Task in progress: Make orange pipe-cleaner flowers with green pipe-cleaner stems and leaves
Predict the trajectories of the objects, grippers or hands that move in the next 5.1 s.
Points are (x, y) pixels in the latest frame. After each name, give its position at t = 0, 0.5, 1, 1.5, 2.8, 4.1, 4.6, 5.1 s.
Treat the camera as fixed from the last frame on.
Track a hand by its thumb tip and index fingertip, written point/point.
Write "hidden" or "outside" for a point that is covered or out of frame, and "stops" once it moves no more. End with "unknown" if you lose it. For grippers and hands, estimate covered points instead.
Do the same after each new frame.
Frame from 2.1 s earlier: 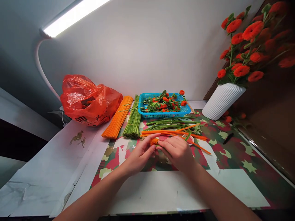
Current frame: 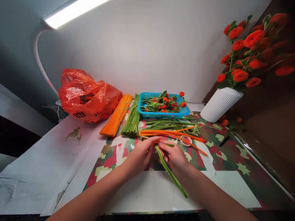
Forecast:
orange pipe-cleaner flower with green stem: (157, 147) (154, 144) (156, 148) (159, 152) (155, 149) (155, 141) stops
left hand: (154, 146)/(163, 138) (154, 140)/(160, 138) (158, 144)/(156, 153) (161, 148)/(161, 157) (158, 145)/(155, 149) (154, 140)/(153, 141) (155, 138)/(153, 142) (153, 144)/(152, 147)
right hand: (157, 140)/(162, 151) (157, 147)/(158, 141) (157, 147)/(156, 150) (159, 144)/(158, 138) (157, 150)/(156, 151) (160, 146)/(158, 146) (160, 141)/(170, 145) (159, 142)/(167, 146)

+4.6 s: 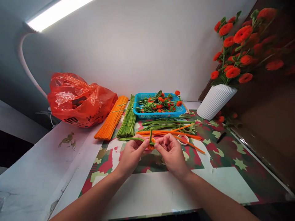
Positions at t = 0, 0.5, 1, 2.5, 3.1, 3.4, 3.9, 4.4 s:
left hand: (151, 140)/(149, 144) (149, 146)/(148, 149) (150, 139)/(147, 143) (153, 146)/(154, 145) (151, 146)/(153, 148) (151, 147)/(151, 147) (154, 152)/(151, 146) (153, 151)/(152, 151)
right hand: (155, 142)/(166, 146) (154, 144)/(163, 146) (154, 143)/(150, 145) (158, 145)/(158, 146) (155, 150)/(152, 152) (157, 151)/(151, 154) (163, 151)/(154, 152) (160, 150)/(150, 147)

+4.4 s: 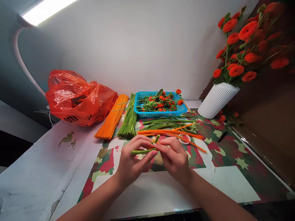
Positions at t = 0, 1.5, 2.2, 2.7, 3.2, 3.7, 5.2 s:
orange pipe-cleaner flower with green stem: (154, 146) (156, 142) (154, 141) (157, 142) (155, 141) (158, 139) (155, 140)
left hand: (155, 151)/(154, 150) (144, 136)/(150, 148) (150, 144)/(151, 149) (153, 146)/(159, 148) (151, 142)/(152, 148) (155, 141)/(155, 148) (155, 140)/(156, 143)
right hand: (162, 149)/(152, 147) (163, 143)/(162, 149) (157, 145)/(156, 147) (157, 143)/(161, 151) (159, 142)/(158, 146) (160, 141)/(163, 148) (156, 144)/(157, 147)

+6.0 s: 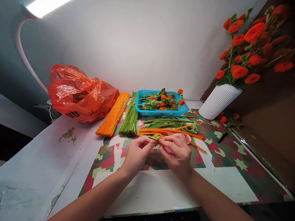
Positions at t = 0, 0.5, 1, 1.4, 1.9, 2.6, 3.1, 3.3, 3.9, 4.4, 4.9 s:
orange pipe-cleaner flower with green stem: (157, 138) (158, 137) (157, 138) (155, 137) (155, 136) (155, 139) (156, 136) (157, 137) (157, 138) (157, 140) (157, 144)
left hand: (159, 141)/(158, 145) (158, 138)/(153, 138) (157, 139)/(154, 143) (156, 136)/(151, 139) (154, 139)/(153, 141) (156, 136)/(152, 139) (156, 136)/(152, 138) (157, 137)/(153, 138) (156, 137)/(153, 138) (158, 139)/(157, 137) (157, 140)/(155, 139)
right hand: (162, 143)/(158, 143) (166, 141)/(158, 140) (159, 138)/(167, 141) (161, 140)/(156, 138) (158, 136)/(159, 141) (157, 138)/(162, 141) (158, 140)/(158, 140) (160, 140)/(158, 141) (165, 134)/(163, 132) (158, 139)/(158, 140) (160, 146)/(160, 149)

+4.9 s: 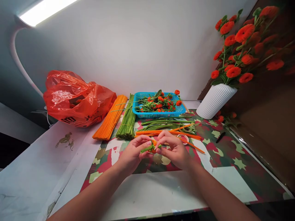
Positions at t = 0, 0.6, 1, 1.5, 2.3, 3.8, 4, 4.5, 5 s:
orange pipe-cleaner flower with green stem: (153, 146) (152, 143) (152, 143) (153, 145) (153, 145) (154, 143) (150, 140) (153, 144) (153, 147)
left hand: (153, 143)/(151, 141) (153, 140)/(151, 140) (153, 141)/(152, 140) (155, 145)/(154, 141) (155, 144)/(153, 142) (153, 148)/(158, 146) (151, 138)/(150, 137) (156, 146)/(155, 142) (154, 145)/(153, 142)
right hand: (156, 149)/(156, 151) (160, 143)/(153, 144) (159, 142)/(151, 145) (158, 143)/(159, 141) (158, 143)/(156, 147) (154, 141)/(155, 148) (164, 135)/(161, 134) (155, 144)/(153, 147) (157, 143)/(156, 146)

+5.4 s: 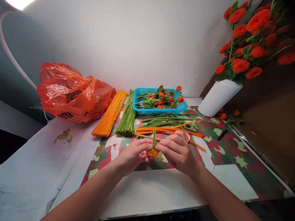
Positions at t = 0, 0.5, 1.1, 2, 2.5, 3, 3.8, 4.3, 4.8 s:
orange pipe-cleaner flower with green stem: (153, 150) (155, 144) (154, 138) (155, 142) (154, 146) (154, 141) (155, 142) (155, 140) (155, 140)
left hand: (156, 146)/(158, 144) (159, 147)/(156, 141) (155, 141)/(155, 133) (157, 143)/(159, 134) (158, 143)/(160, 139) (155, 139)/(157, 134) (155, 139)/(158, 134) (152, 141)/(152, 142) (151, 141)/(152, 143)
right hand: (162, 149)/(154, 152) (157, 144)/(166, 156) (159, 141)/(160, 152) (160, 145)/(166, 153) (157, 146)/(161, 155) (158, 143)/(167, 153) (154, 147)/(155, 153) (159, 142)/(158, 142) (156, 142)/(151, 132)

